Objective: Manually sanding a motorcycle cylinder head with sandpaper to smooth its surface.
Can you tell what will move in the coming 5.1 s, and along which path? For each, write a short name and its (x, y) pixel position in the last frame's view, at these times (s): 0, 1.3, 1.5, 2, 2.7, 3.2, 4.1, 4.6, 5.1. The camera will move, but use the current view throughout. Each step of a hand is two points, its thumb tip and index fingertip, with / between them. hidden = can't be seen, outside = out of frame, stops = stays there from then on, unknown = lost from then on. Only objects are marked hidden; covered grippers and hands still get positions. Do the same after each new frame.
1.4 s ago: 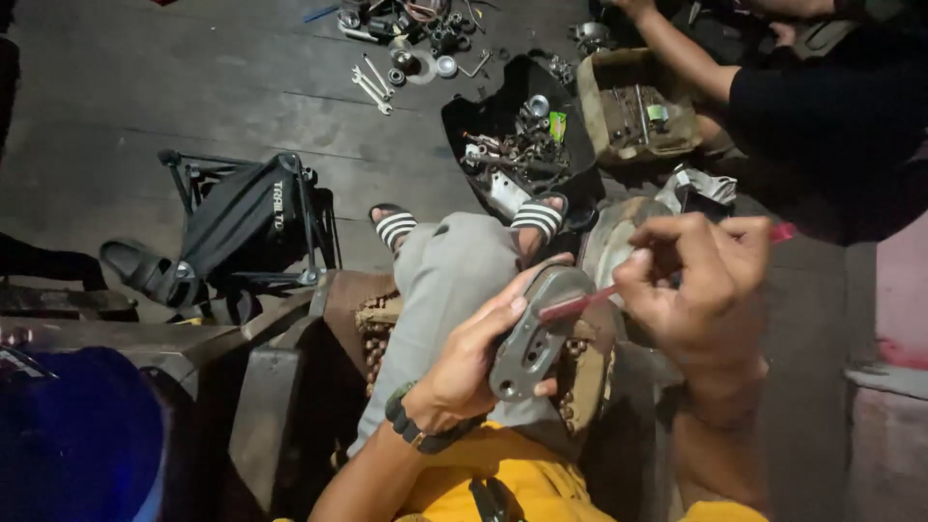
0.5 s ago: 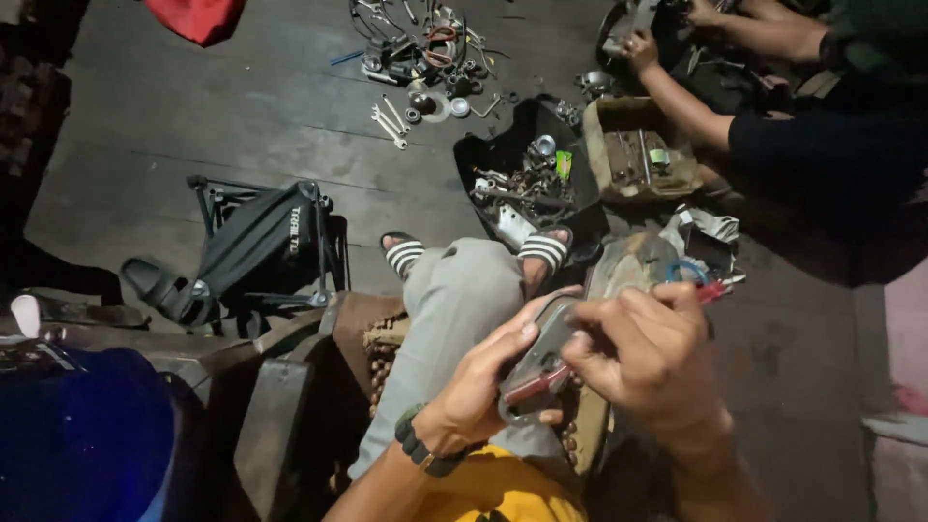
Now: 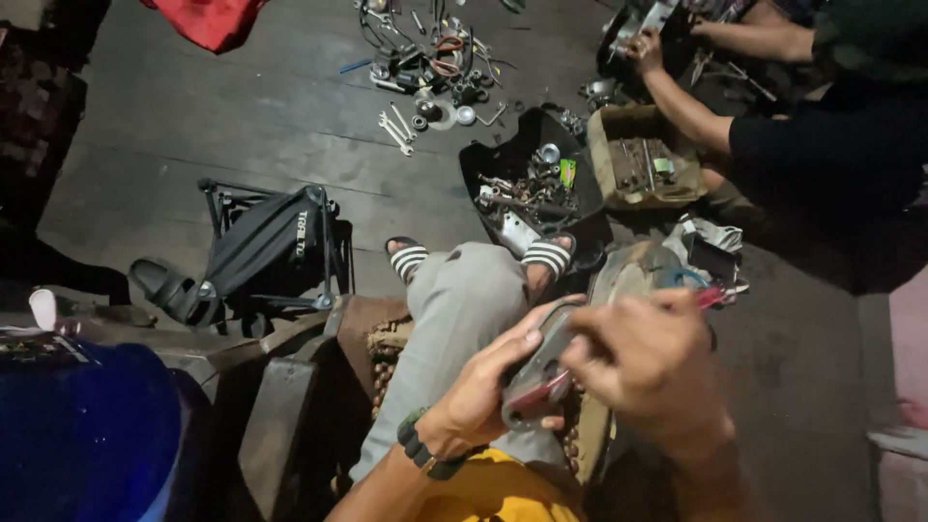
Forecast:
red toothbrush: (563, 377) (562, 385) (588, 356) (595, 346) (593, 345) (588, 357) (609, 333) (607, 325) (584, 352)
right hand: (577, 335)/(574, 320) (573, 342)/(571, 325) (619, 313)/(608, 293) (632, 297)/(622, 288) (634, 296)/(627, 286) (618, 306)/(616, 289) (646, 286)/(644, 267) (642, 282)/(644, 264) (605, 307)/(613, 288)

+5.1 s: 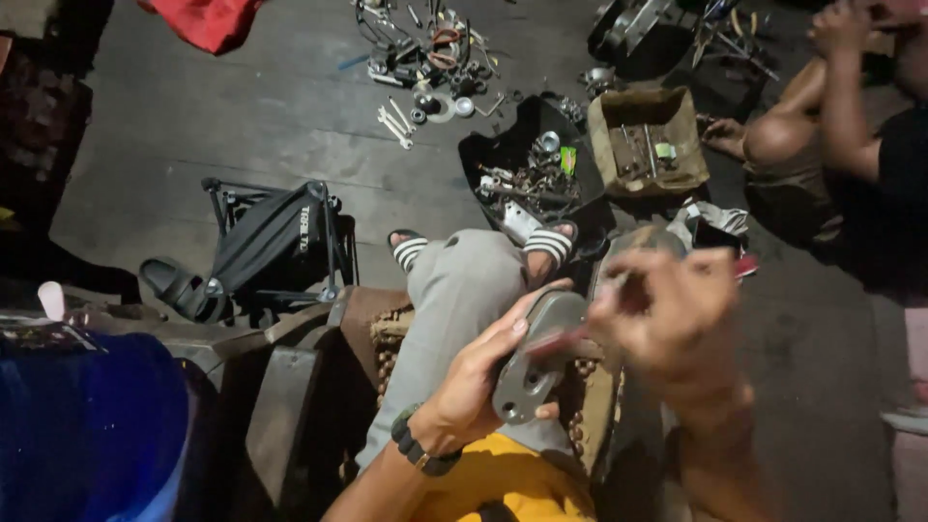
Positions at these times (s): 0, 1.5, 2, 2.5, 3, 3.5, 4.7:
gray oval metal engine cover: (538, 360) (530, 354) (533, 356) (539, 363) (532, 371) (530, 371) (523, 378)
red toothbrush: (581, 334) (549, 362) (558, 356) (574, 349) (574, 353) (578, 343) (550, 390)
left hand: (525, 320)/(565, 283) (524, 324)/(560, 282) (526, 322)/(562, 284) (531, 326)/(570, 289) (523, 338)/(564, 295) (518, 332)/(558, 295) (513, 341)/(551, 304)
right hand: (602, 288)/(609, 269) (569, 316)/(574, 301) (587, 304)/(582, 295) (599, 304)/(604, 283) (611, 296)/(604, 290) (616, 290)/(611, 284) (565, 337)/(565, 322)

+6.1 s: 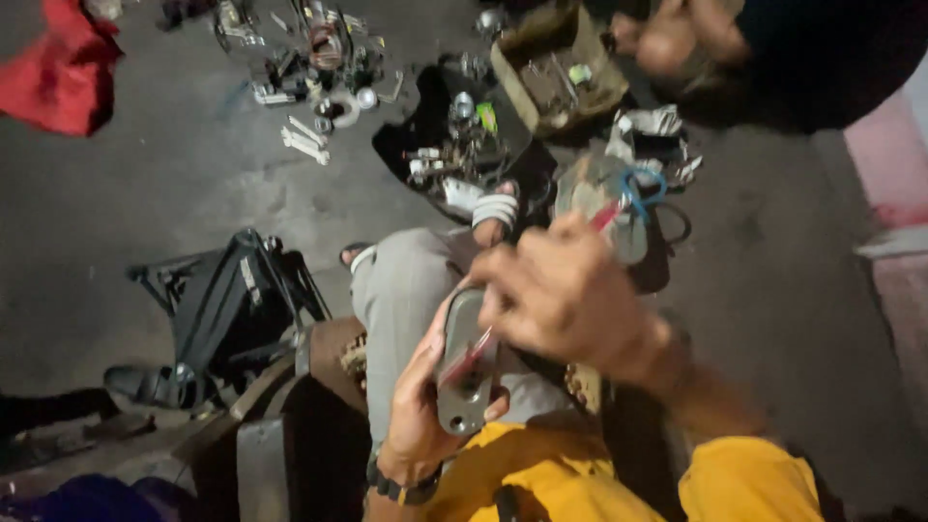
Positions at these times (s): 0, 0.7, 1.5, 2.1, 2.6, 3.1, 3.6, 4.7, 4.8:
red toothbrush: (484, 342) (477, 363) (482, 357) (482, 355) (476, 366) (483, 353) (498, 320) (517, 280) (517, 280)
right hand: (495, 273)/(483, 271) (479, 300)/(467, 285) (491, 287)/(478, 283) (480, 289)/(474, 281) (480, 300)/(470, 289) (492, 282)/(479, 277) (509, 247)/(507, 238) (498, 226)/(558, 230) (498, 230)/(559, 230)

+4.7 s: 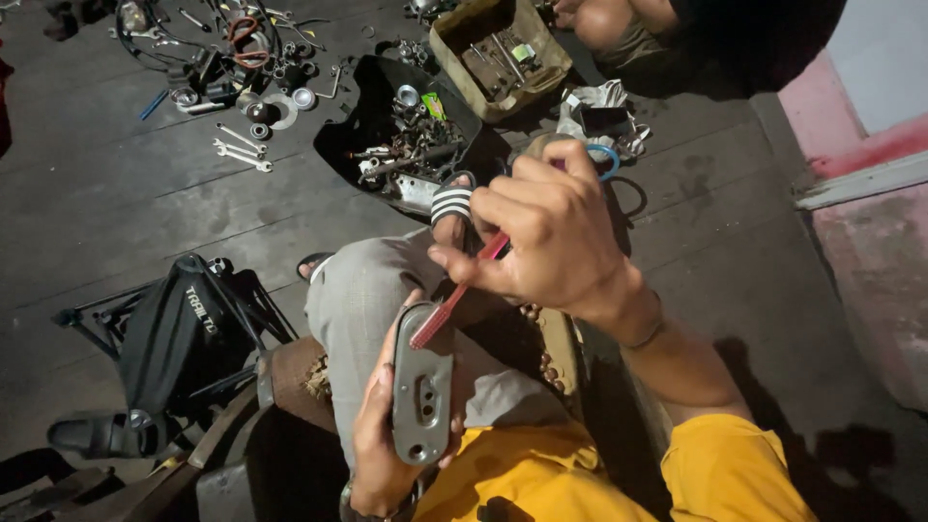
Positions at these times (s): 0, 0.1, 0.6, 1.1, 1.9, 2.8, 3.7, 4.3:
gray oval metal engine cover: (422, 384) (424, 382) (407, 376) (421, 376) (426, 365) (423, 370) (430, 378) (426, 379)
red toothbrush: (458, 293) (459, 294) (456, 293) (465, 285) (454, 317) (457, 294) (465, 311) (449, 348)
left hand: (383, 362)/(415, 294) (387, 361)/(417, 291) (369, 362)/(398, 284) (386, 362)/(415, 286) (389, 347)/(417, 281) (388, 361)/(420, 286) (399, 365)/(430, 296) (391, 365)/(424, 295)
right hand: (431, 239)/(496, 235) (431, 244)/(497, 235) (464, 235)/(486, 249) (462, 217)/(520, 239) (468, 245)/(500, 276) (472, 231)/(499, 254) (479, 243)/(513, 274) (461, 276)/(488, 302)

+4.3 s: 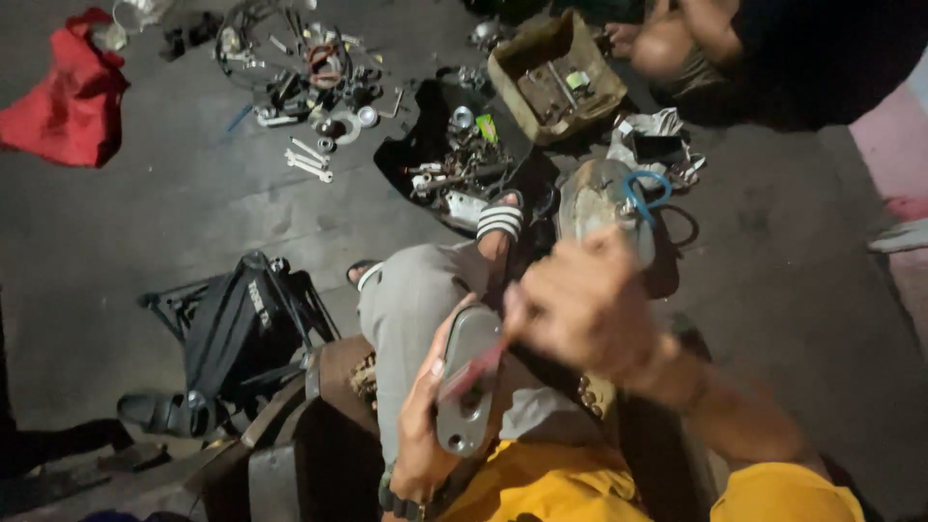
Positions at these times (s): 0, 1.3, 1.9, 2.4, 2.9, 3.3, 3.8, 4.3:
red toothbrush: (496, 351) (507, 319) (512, 313) (502, 355) (491, 371) (511, 326) (496, 365) (492, 362)
right hand: (513, 282)/(538, 309) (516, 261)/(554, 286) (531, 257)/(562, 280) (516, 288)/(548, 317) (504, 305)/(531, 324) (527, 266)/(563, 291) (510, 297)/(543, 326) (507, 299)/(535, 321)

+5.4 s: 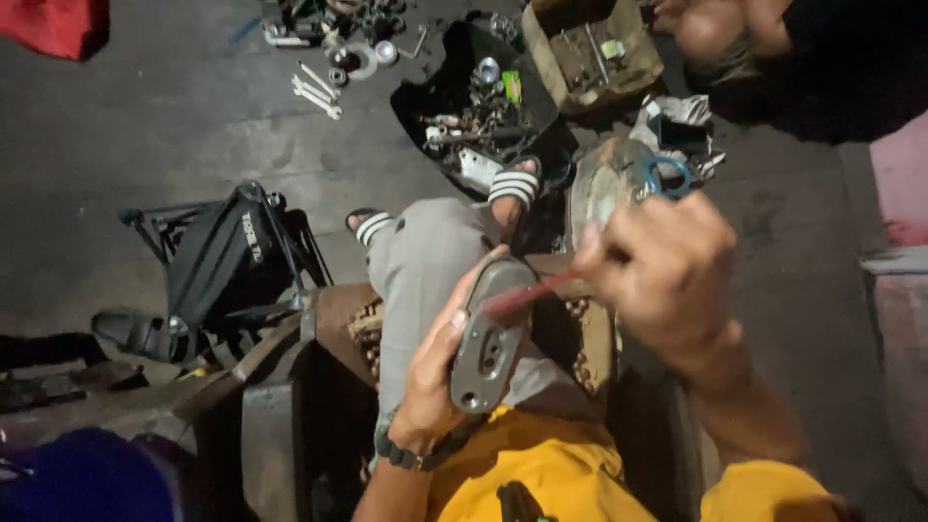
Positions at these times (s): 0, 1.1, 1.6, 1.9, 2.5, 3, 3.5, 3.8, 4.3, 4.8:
gray oval metal engine cover: (492, 336) (488, 347) stops
red toothbrush: (552, 283) (550, 277) (536, 326) (525, 332) (540, 313) (515, 353) (538, 303) (534, 311) (545, 304) (519, 352)
left hand: (462, 312)/(502, 254) (460, 326)/(498, 264) stops
right hand: (591, 222)/(620, 256) (586, 217)/(619, 249) (556, 267)/(596, 299) (551, 266)/(585, 303) (573, 257)/(602, 284) (535, 295)/(570, 320) (535, 286)/(607, 289) (556, 255)/(609, 290) (573, 245)/(624, 290) (542, 289)/(582, 325)

